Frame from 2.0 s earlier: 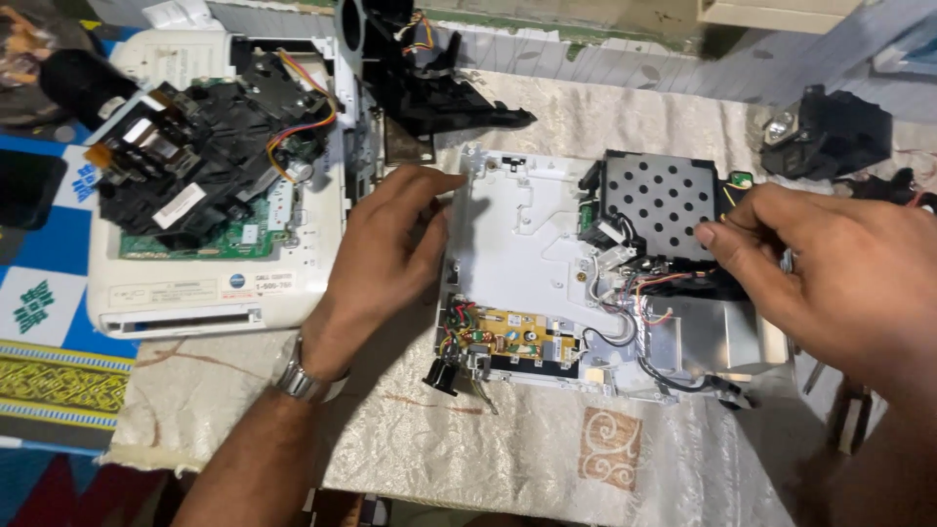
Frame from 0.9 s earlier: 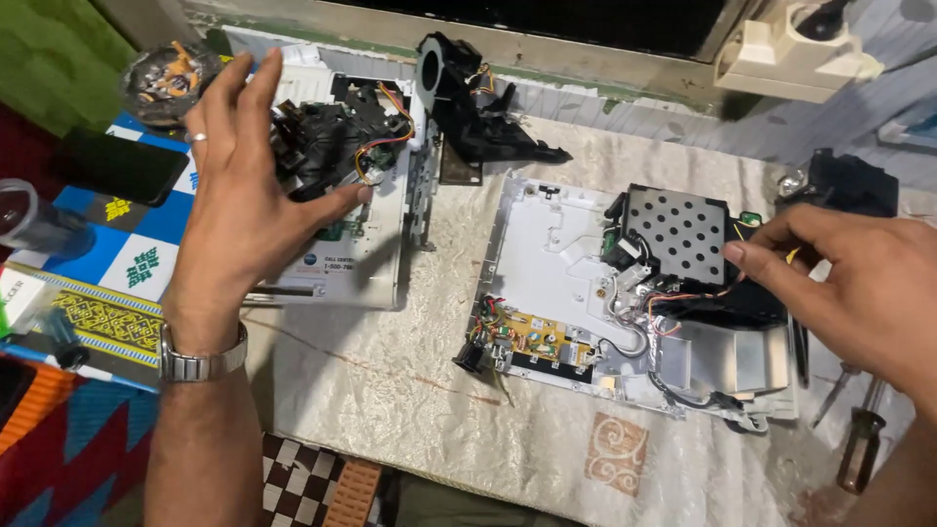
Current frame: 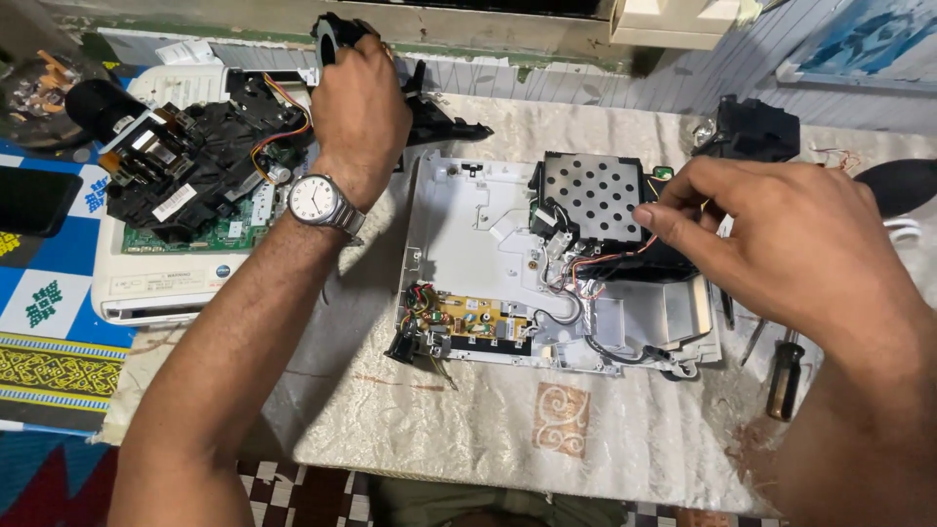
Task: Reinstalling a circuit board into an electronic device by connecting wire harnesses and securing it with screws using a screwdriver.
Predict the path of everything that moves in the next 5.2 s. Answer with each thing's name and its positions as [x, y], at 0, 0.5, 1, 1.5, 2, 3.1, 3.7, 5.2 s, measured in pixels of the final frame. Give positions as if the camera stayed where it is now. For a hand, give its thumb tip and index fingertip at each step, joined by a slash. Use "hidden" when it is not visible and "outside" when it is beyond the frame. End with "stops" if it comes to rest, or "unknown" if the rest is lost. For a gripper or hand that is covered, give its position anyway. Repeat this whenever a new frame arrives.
black blower fan and duct assembly: [408, 102] [408, 99] [402, 143] [395, 182] [411, 200] [467, 247] [469, 249] [476, 232]
red and orange wire harness: [632, 255] [634, 255] [634, 252] [648, 221] stops
left hand: [372, 93]/[363, 57] [368, 86]/[345, 34] [329, 122]/[341, 62] [318, 188]/[324, 107] [344, 209]/[347, 129] [417, 272]/[432, 190] [428, 271]/[436, 204] [451, 272]/[438, 194]
right hand: [647, 215]/[681, 212] [648, 213]/[682, 213] [651, 210]/[683, 208] [571, 304]/[573, 287] [562, 303]/[539, 251] [597, 284]/[568, 248] [589, 285]/[591, 276] [569, 315]/[571, 268]

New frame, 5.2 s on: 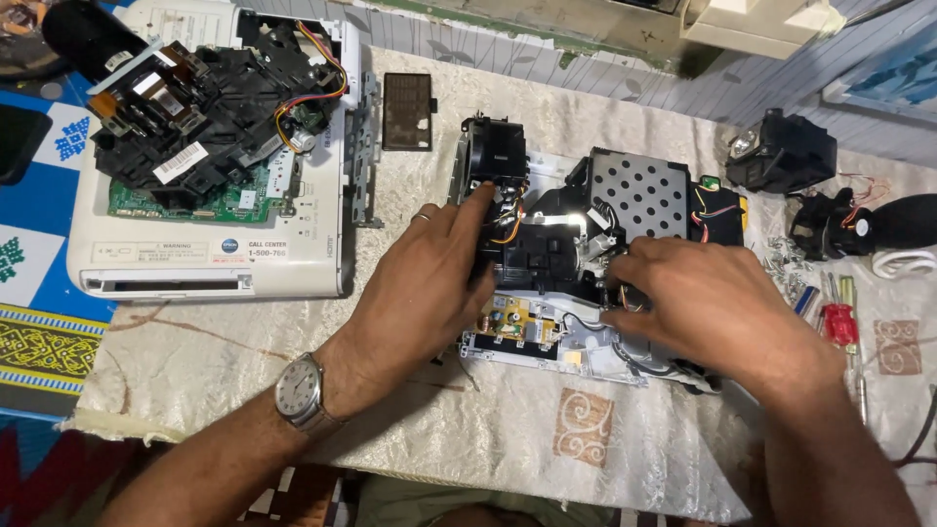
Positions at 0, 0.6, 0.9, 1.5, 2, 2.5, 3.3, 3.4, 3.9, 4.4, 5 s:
black blower fan and duct assembly: [515, 227] [513, 234] [514, 233] [515, 228] [510, 229] [499, 225] [506, 221] [505, 218] [506, 217] [507, 214] [497, 223]
left hand: [490, 270]/[487, 184] [483, 279]/[487, 194] [476, 276]/[481, 200] [494, 280]/[488, 200] [444, 236]/[460, 195] [442, 233]/[459, 199] [450, 246]/[460, 231] [450, 246]/[458, 228] [459, 242]/[455, 226] stops
right hand: [610, 324]/[612, 274] [592, 322]/[610, 306] [596, 328]/[611, 299] [598, 308]/[610, 293] [557, 306]/[599, 277] [548, 304]/[596, 285] [553, 299]/[581, 280] [555, 298]/[582, 275] [556, 297]/[578, 282] [560, 299]/[588, 284] [553, 306]/[587, 290]

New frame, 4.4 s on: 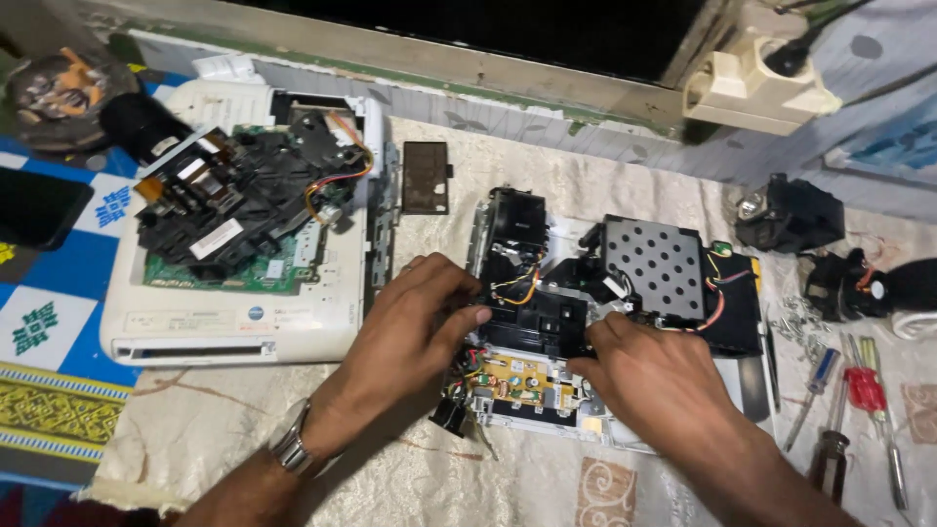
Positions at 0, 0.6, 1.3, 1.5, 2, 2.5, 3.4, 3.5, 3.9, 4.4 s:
left hand: [486, 311]/[475, 298] [482, 316]/[474, 300] [476, 308]/[468, 292] [459, 293]/[470, 280] [436, 312]/[437, 299] [447, 308]/[454, 279] [449, 309]/[452, 302] [450, 310]/[456, 295] [445, 306]/[461, 271] [454, 312]/[457, 289]
right hand: [575, 363]/[603, 347] [569, 371]/[603, 355] [567, 366]/[604, 355] [571, 372]/[604, 350] [529, 316]/[505, 179] [535, 281]/[501, 181] [526, 276]/[497, 184] [525, 276]/[499, 184] [513, 283]/[492, 191] [514, 284]/[489, 191]

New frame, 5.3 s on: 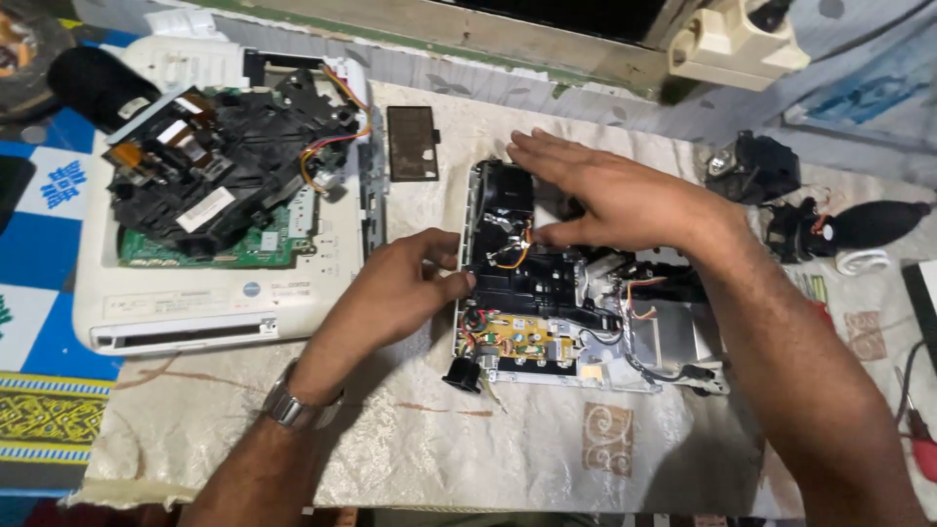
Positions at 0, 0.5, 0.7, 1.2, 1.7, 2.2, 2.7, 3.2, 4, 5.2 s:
left hand: [471, 279]/[459, 245] [478, 259]/[451, 222] [474, 243]/[463, 205] [497, 242]/[502, 218] [512, 257]/[511, 231] [518, 261]/[520, 240] [518, 262]/[519, 238] [516, 266]/[520, 236] [551, 354]/[568, 319] [555, 360]/[568, 319]
right hand: [541, 243]/[514, 158] [630, 344]/[609, 313] [638, 354]/[612, 314] [629, 328]/[641, 320] [635, 323]/[644, 314] [634, 328]/[643, 324] [636, 320]/[634, 305] [639, 330]/[630, 291] [645, 344]/[635, 315] [591, 307]/[584, 257]

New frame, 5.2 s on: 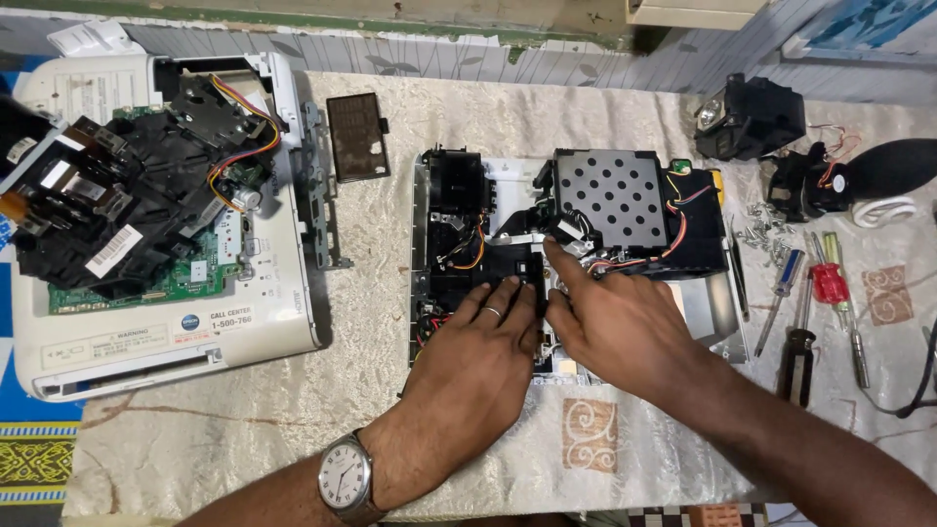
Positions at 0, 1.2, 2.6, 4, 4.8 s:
left hand: [521, 358]/[537, 311] [519, 360]/[527, 331] [517, 361]/[526, 326] [520, 356]/[535, 312] [511, 306]/[521, 265]
right hand: [558, 298]/[551, 241] [568, 311]/[548, 257] [538, 283]/[510, 231] [600, 311]/[565, 262] [594, 325]/[556, 284]

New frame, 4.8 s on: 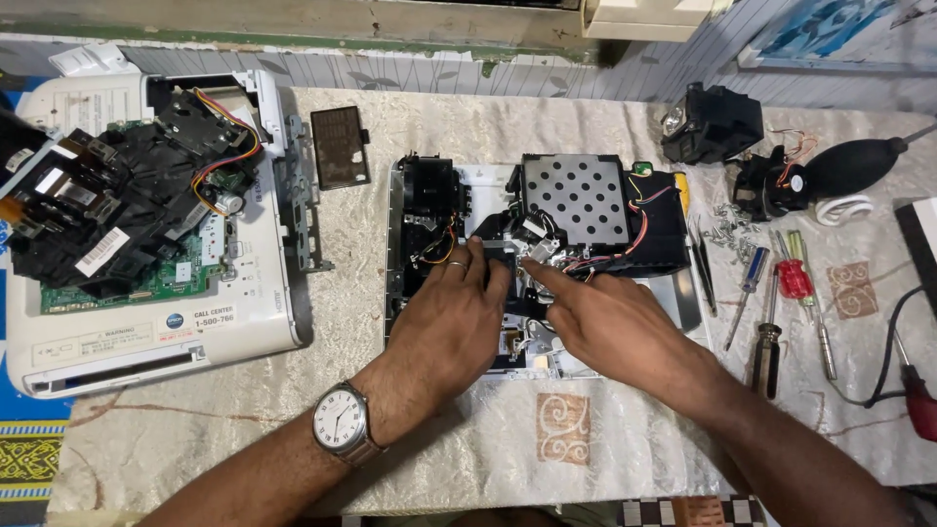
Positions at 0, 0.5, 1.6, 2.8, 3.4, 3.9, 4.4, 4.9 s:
left hand: [483, 303]/[494, 264] [482, 307]/[513, 260] [478, 300]/[512, 263] [477, 320]/[509, 264] [469, 351]/[512, 288] [396, 249]/[440, 186] [389, 247]/[439, 196] [382, 233]/[438, 199]
right hand: [561, 319]/[527, 281] [561, 315]/[527, 276] [557, 309]/[523, 275] [575, 325]/[533, 303] [786, 241]/[792, 252] [718, 263]/[724, 273] [772, 229]/[784, 259] [718, 249]/[719, 232]

